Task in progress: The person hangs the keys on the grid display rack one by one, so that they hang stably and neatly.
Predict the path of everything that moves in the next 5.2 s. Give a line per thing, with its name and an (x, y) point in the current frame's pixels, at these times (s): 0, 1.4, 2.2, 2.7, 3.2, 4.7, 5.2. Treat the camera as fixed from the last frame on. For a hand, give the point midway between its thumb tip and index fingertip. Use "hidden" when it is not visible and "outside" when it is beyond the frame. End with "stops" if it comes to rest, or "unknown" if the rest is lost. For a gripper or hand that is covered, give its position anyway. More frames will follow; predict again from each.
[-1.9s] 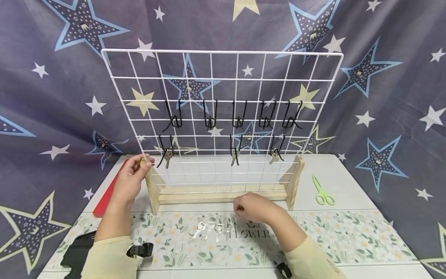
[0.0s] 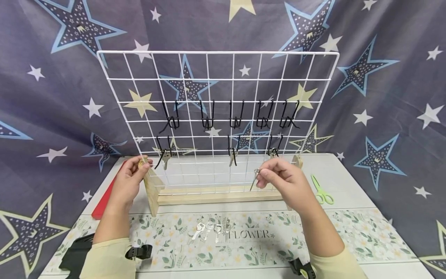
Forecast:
silver key with ring: (254, 179) (289, 138) (286, 132) stops
right hand: (257, 173) (296, 132) (290, 126) (287, 123) (287, 127) (229, 197) (220, 217)

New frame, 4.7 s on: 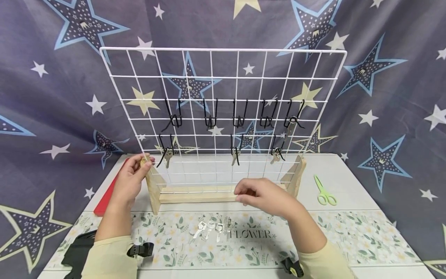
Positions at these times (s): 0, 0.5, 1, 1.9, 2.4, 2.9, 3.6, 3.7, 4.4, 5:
silver key with ring: (229, 230) (229, 230) (229, 230) (229, 229) (229, 220) (226, 212) (235, 198) (237, 197) (251, 183) (263, 160)
right hand: (231, 197) (221, 217) (221, 223) (226, 219) (224, 212) (224, 203) (233, 191) (235, 190) (253, 175) (269, 151)

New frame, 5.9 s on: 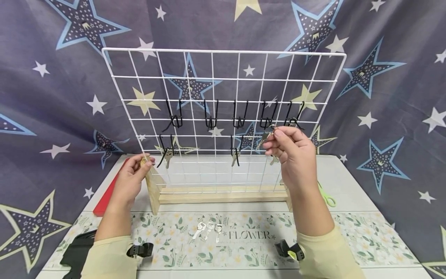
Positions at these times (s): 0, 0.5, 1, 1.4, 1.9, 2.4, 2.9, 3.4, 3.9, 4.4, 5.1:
right hand: (271, 133) (268, 130) (267, 128) (266, 125) (266, 129) (269, 139) (262, 158) (243, 194) (223, 211) (214, 219) (213, 227)

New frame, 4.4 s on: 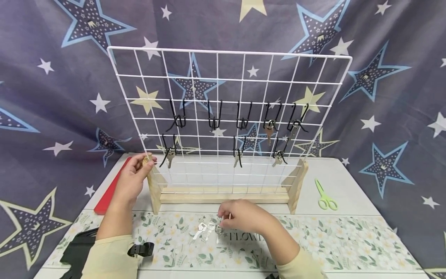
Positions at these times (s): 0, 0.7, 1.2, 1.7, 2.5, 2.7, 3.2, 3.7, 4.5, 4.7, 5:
silver key with ring: (218, 232) (217, 233) (217, 234) (219, 236) (218, 230) (217, 226) (217, 218) (224, 208) (243, 187) (246, 177) (246, 172)
right hand: (215, 220) (214, 228) (212, 227) (215, 226) (216, 221) (214, 218) (212, 212) (222, 201) (243, 177) (247, 169) (249, 163)

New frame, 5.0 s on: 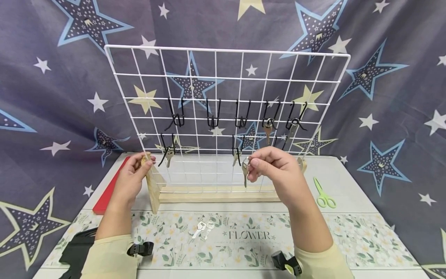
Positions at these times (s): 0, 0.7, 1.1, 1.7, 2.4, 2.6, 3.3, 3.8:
silver key with ring: (245, 171) (243, 151) (241, 143) (239, 137) (241, 131) stops
right hand: (248, 162) (248, 143) (246, 137) (243, 130) (241, 125) (241, 125) (241, 124) (243, 130)

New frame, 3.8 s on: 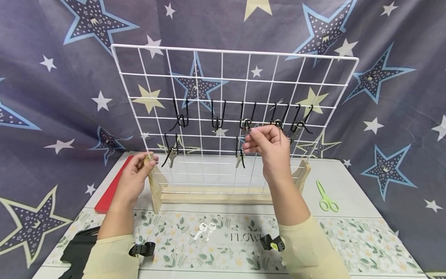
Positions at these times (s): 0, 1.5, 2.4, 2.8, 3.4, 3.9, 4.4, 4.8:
right hand: (248, 132) (244, 178) (215, 209) (209, 215) (207, 222) (208, 224) stops

